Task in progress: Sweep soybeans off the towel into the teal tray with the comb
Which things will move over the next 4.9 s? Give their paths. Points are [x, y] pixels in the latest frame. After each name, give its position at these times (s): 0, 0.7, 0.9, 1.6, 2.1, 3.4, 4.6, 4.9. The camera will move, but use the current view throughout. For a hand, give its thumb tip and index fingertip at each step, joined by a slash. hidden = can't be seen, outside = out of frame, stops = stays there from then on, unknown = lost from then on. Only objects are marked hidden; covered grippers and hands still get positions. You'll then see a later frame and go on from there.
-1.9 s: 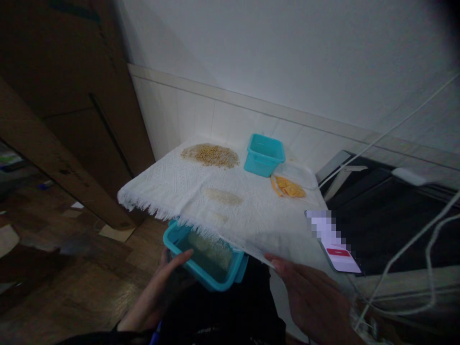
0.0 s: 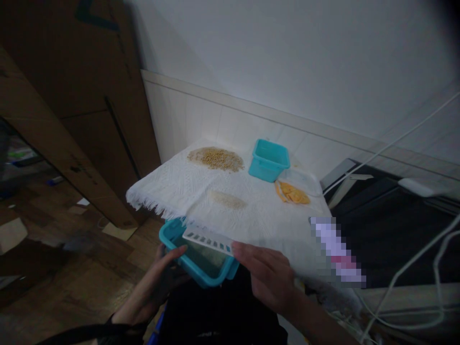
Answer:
white slotted plastic comb: [210, 237] [264, 210] [252, 204] [224, 191] [219, 214] [242, 240] [222, 215] [211, 235]
right hand: [253, 258]/[228, 253] [284, 216]/[279, 210] [273, 211]/[266, 203] [241, 197]/[231, 187] [249, 221]/[230, 213] [287, 266]/[258, 260] [252, 229]/[230, 218] [253, 255]/[231, 242]

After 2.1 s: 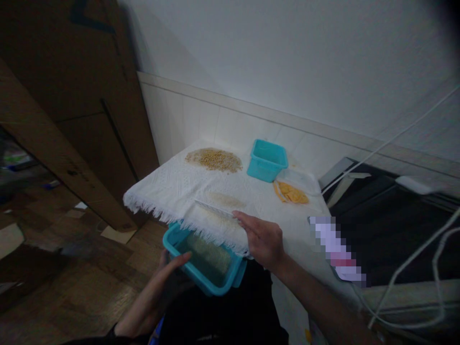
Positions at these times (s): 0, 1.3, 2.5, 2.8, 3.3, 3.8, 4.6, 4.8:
white slotted plastic comb: [218, 216] [241, 242] [220, 217] [209, 238] [198, 227] [280, 207] [259, 195] [247, 191]
large teal tray of rice: [204, 259] [205, 256] [195, 252] [194, 253] [191, 249] [195, 253] [199, 258] [199, 257]
left hand: [192, 248]/[180, 237] [191, 249]/[182, 236] [186, 246]/[176, 235] [183, 247]/[177, 237] [179, 243]/[173, 234] [184, 246]/[175, 237] [184, 244]/[184, 237] [187, 247]/[178, 235]
right hand: [248, 223]/[228, 214] [287, 268]/[258, 262] [251, 231]/[228, 220] [253, 258]/[230, 245] [229, 240]/[207, 232] [298, 214]/[299, 205] [270, 194]/[271, 186] [259, 191]/[259, 183]

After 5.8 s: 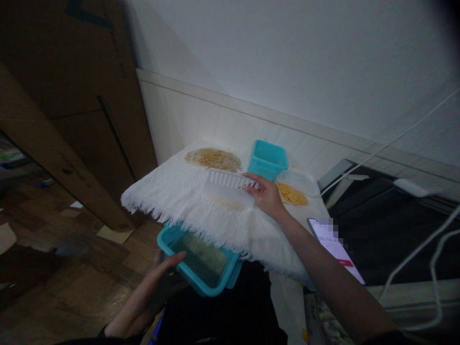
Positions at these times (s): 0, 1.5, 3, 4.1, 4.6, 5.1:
white slotted plastic comb: [229, 185] [259, 216] [234, 259] [231, 216] [224, 241] [212, 234]
large teal tray of rice: [199, 260] [206, 263] [200, 260] [197, 255] [196, 255] [192, 253]
small pile of white rice: [227, 203] [222, 212] [215, 211] [213, 209] [221, 199] [221, 199]
left hand: [188, 247]/[175, 239] [192, 253]/[185, 241] [189, 256]/[186, 242] [187, 250]/[178, 238] [184, 251]/[178, 239] [179, 248]/[175, 238]
right hand: [241, 186]/[239, 176] [284, 226]/[271, 217] [277, 290]/[251, 281] [264, 234]/[244, 219] [262, 260]/[245, 249] [253, 258]/[227, 250]

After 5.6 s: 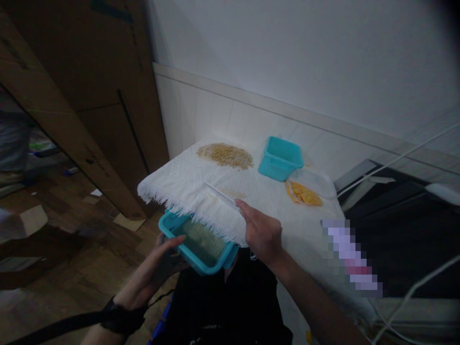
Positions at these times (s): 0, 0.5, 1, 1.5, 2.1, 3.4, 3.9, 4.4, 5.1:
white slotted plastic comb: [223, 198] [201, 225] [268, 194] [257, 211] [240, 251] [243, 228] [247, 201] [236, 200] [244, 188]
large teal tray of rice: [199, 241] [195, 243] [203, 246] [210, 248] [205, 248] [203, 244] stops
small pile of white rice: [234, 194] [234, 194] [234, 194] [230, 192] [226, 193] [226, 193] hidden hidden [222, 190]
left hand: [187, 235]/[182, 228] [184, 235]/[180, 227] [192, 239]/[184, 229] [200, 241]/[189, 228] [197, 242]/[190, 227] [192, 240]/[183, 227] stops
right hand: [251, 214]/[231, 198] [238, 252]/[213, 242] [284, 199]/[279, 189] [281, 219]/[267, 213] [287, 282]/[261, 279] [271, 236]/[253, 232] [270, 210]/[260, 203] [256, 207]/[245, 199] [263, 197]/[254, 189]

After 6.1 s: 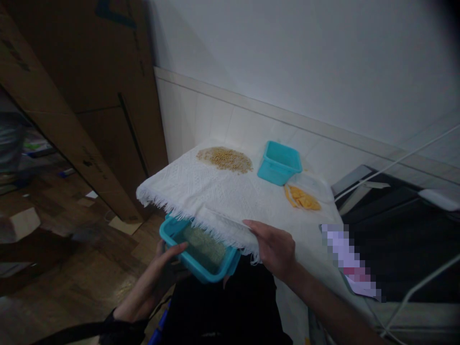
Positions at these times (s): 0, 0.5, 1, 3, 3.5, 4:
white slotted plastic comb: [226, 223] [244, 225] [238, 218] hidden hidden outside
large teal tray of rice: [201, 247] [201, 248] [199, 248] hidden hidden [258, 203]
small pile of white rice: [220, 204] [216, 212] hidden hidden hidden hidden
right hand: [260, 229]/[242, 224] [274, 233]/[257, 231] [266, 230]/[250, 223] unknown

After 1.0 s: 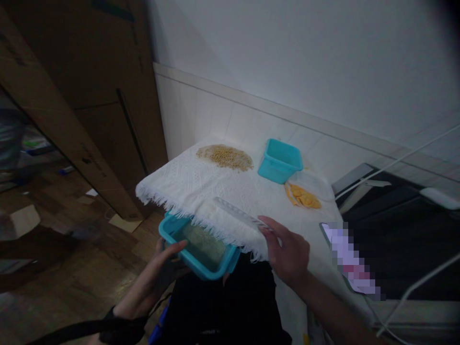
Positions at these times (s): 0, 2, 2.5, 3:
white slotted plastic comb: [238, 216] hidden hidden outside
large teal tray of rice: [199, 245] hidden hidden [259, 201]

